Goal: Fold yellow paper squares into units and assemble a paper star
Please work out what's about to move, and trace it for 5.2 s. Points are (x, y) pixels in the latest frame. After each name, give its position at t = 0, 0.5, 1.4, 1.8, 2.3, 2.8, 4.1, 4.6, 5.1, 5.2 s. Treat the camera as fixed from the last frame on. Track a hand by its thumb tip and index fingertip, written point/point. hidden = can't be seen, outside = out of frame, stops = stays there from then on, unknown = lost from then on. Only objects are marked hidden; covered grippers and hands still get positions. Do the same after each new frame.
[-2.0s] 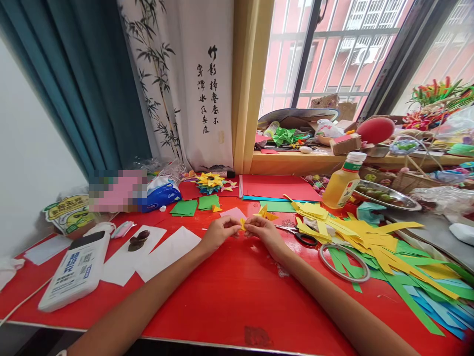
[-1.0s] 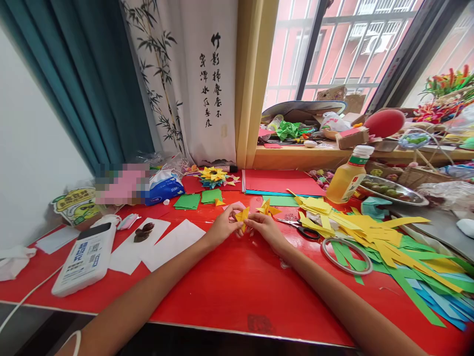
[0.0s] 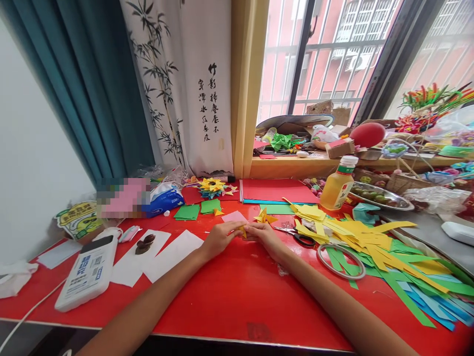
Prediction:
left hand: (241, 231)/(248, 224) (241, 226)/(244, 225) (236, 225)/(242, 230) (236, 225)/(238, 232) (235, 224)/(236, 231) (238, 224)/(239, 230) (238, 225)/(237, 235) (233, 221)/(238, 222) (239, 229)/(238, 238) (239, 228)/(237, 238)
right hand: (248, 227)/(242, 231) (242, 231)/(237, 234) (242, 230)/(239, 234) (242, 229)/(243, 239) (244, 229)/(244, 236) (244, 230)/(244, 238) (244, 228)/(242, 236) (246, 227)/(244, 235) (240, 237)/(241, 247) (240, 237)/(242, 246)

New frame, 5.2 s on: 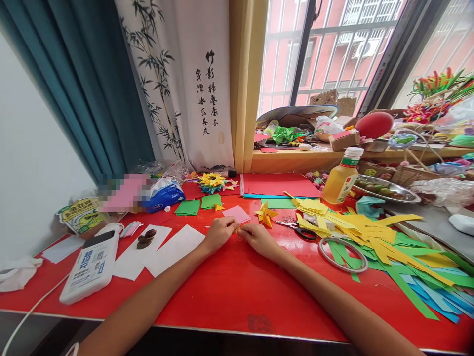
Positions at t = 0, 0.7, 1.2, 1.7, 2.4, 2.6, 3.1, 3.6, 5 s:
yellow folded paper unit: (237, 228) (261, 214) (253, 212) (253, 212) (253, 212) (253, 212) (253, 212) (253, 212) hidden
left hand: (239, 222)/(237, 232) (232, 218)/(236, 216) (234, 225)/(235, 220) (235, 226)/(235, 220) (236, 225)/(237, 217) (236, 225)/(236, 216) (236, 226)/(234, 223) (231, 225)/(235, 222) (244, 224)/(243, 214)
right hand: (241, 231)/(242, 241) (266, 208)/(264, 214) (271, 205)/(265, 217) (252, 219)/(248, 222) (251, 222)/(242, 219) (248, 223)/(239, 219) (246, 226)/(238, 222) (250, 219)/(241, 217) (250, 217)/(246, 219)

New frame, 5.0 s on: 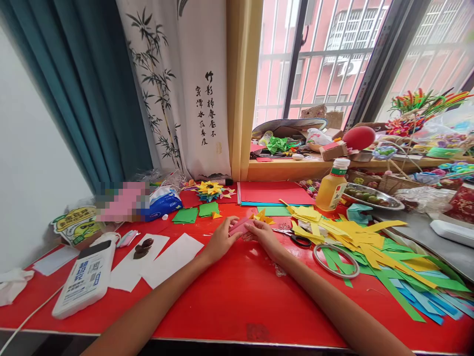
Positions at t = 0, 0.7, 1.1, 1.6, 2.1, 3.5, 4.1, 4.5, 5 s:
pink paper square: (239, 227) (241, 226) (242, 227) (242, 227) (241, 228) (245, 236) (245, 237) stops
right hand: (247, 225)/(244, 227) (248, 224)/(246, 226) (248, 224)/(247, 226) (248, 224)/(247, 227) (249, 223)/(248, 228) (246, 226)/(245, 231) (245, 227)/(243, 231) (243, 229)/(240, 234) (243, 229)/(243, 237)

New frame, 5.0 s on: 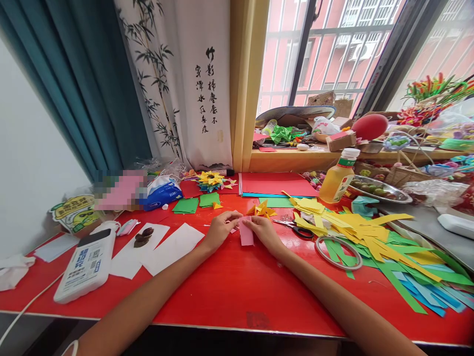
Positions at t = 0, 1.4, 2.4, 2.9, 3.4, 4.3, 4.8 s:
pink paper square: (246, 230) (242, 231) (230, 217) (239, 233) (233, 223) (238, 220) (243, 224)
left hand: (240, 220)/(243, 216) (238, 217)/(241, 214) (219, 206)/(222, 208) (241, 220)/(242, 218) (228, 208)/(228, 212) (239, 215)/(241, 209) (237, 215)/(242, 208)
right hand: (245, 220)/(244, 228) (245, 219)/(243, 229) (242, 220)/(236, 230) (238, 226)/(239, 236) (237, 226)/(235, 236) (242, 220)/(236, 216) (246, 218)/(239, 223)

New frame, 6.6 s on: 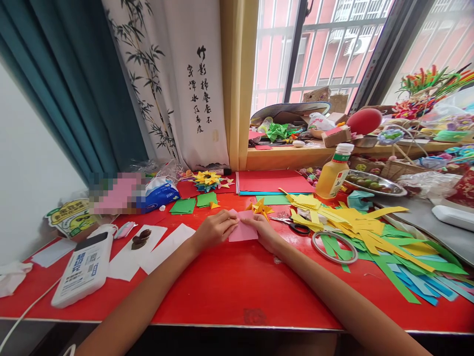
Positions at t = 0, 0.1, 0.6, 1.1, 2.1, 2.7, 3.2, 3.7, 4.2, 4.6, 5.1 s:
left hand: (235, 228)/(241, 225) (236, 225)/(240, 224) (237, 219)/(241, 217) (237, 221)/(239, 213) (237, 219)/(236, 217) (235, 217)/(234, 216) (235, 218)/(235, 218) (234, 218)/(234, 217) (234, 216)/(233, 215) (235, 217)/(234, 216) (236, 219)/(238, 218)
right hand: (243, 218)/(238, 220) (242, 220)/(237, 220) (238, 227)/(234, 220) (239, 225)/(234, 219) (243, 218)/(240, 213) (245, 220)/(235, 213) (241, 222)/(232, 215) (241, 220)/(234, 217) (242, 219)/(234, 222) (242, 221)/(238, 226) (242, 217)/(236, 222)

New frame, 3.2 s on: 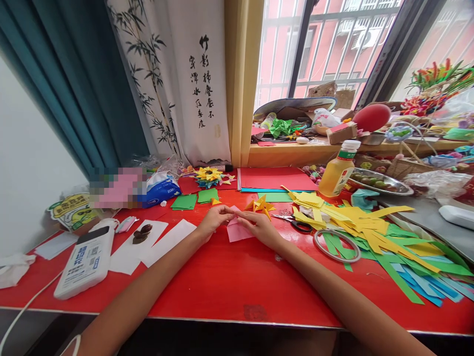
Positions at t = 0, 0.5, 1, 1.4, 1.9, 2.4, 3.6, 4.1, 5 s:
pink paper square: (238, 226) (237, 225) (236, 224) (237, 226) (239, 228) (233, 206) (239, 207) (240, 206) (240, 210)
left hand: (236, 214)/(236, 214) (235, 214)/(235, 213) (236, 212)/(235, 212) (236, 213)/(236, 213) (237, 216)/(240, 214) (223, 204)/(222, 208) (237, 211)/(237, 211) stops
right hand: (242, 219)/(233, 211) (243, 217)/(235, 213) (244, 216)/(236, 218) (243, 218)/(239, 223) (243, 213)/(237, 218) (237, 224)/(233, 209) (244, 213)/(241, 220) (244, 213)/(245, 221) (237, 223)/(233, 228)

